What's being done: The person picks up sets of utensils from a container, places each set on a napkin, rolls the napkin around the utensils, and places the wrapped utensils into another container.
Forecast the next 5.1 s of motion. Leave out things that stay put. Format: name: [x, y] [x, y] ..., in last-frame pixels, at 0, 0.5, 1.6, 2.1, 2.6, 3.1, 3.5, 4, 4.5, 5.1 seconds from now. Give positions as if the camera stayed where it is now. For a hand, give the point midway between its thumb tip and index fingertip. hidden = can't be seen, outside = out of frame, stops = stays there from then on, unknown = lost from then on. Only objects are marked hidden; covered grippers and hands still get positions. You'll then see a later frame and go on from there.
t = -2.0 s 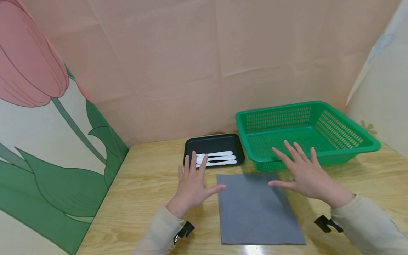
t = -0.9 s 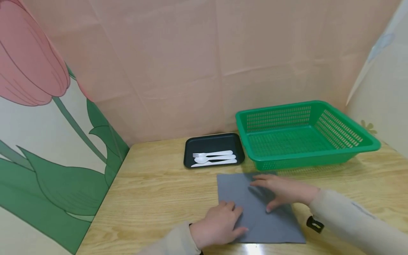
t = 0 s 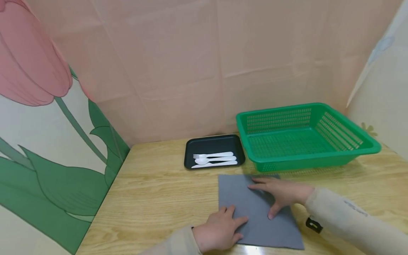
left hand: [254, 229] [251, 227] [244, 219] [242, 218] [241, 217] [241, 214] [241, 213] [240, 211] [238, 211] [237, 213]
right hand: [265, 203] [267, 204] [271, 207] [271, 208] [271, 207] [271, 208] [272, 210] [272, 211] [275, 211] [275, 211]

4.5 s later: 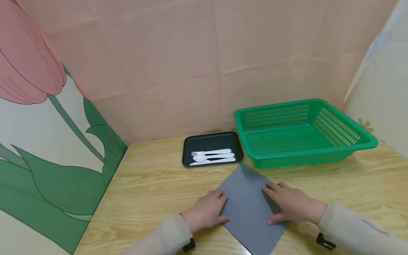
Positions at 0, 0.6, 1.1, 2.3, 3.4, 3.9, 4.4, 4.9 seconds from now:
right hand: [273, 206] [273, 206] [263, 195] [230, 164] [228, 160] stops

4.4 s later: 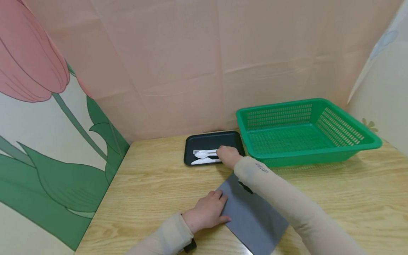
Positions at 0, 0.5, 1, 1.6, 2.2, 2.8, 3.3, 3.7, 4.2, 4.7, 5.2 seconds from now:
white plastic knife: [213, 161] [213, 161] [213, 161] [212, 156] [211, 155] [211, 155] [214, 159] [216, 162] [222, 166] [227, 170] [231, 174]
right hand: [230, 158] [229, 159] [229, 160] [229, 156] [228, 155] [228, 156] [233, 161] [236, 163] [242, 169] [247, 174] [249, 178]

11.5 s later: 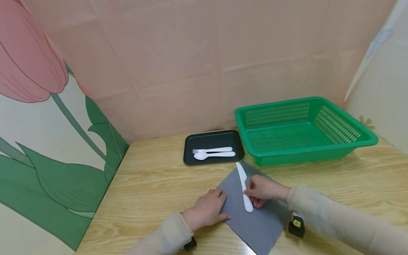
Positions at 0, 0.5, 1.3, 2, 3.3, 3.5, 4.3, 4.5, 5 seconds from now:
right hand: [254, 194] [254, 194] [248, 183] [239, 174] [229, 160] [228, 159] [228, 156] stops

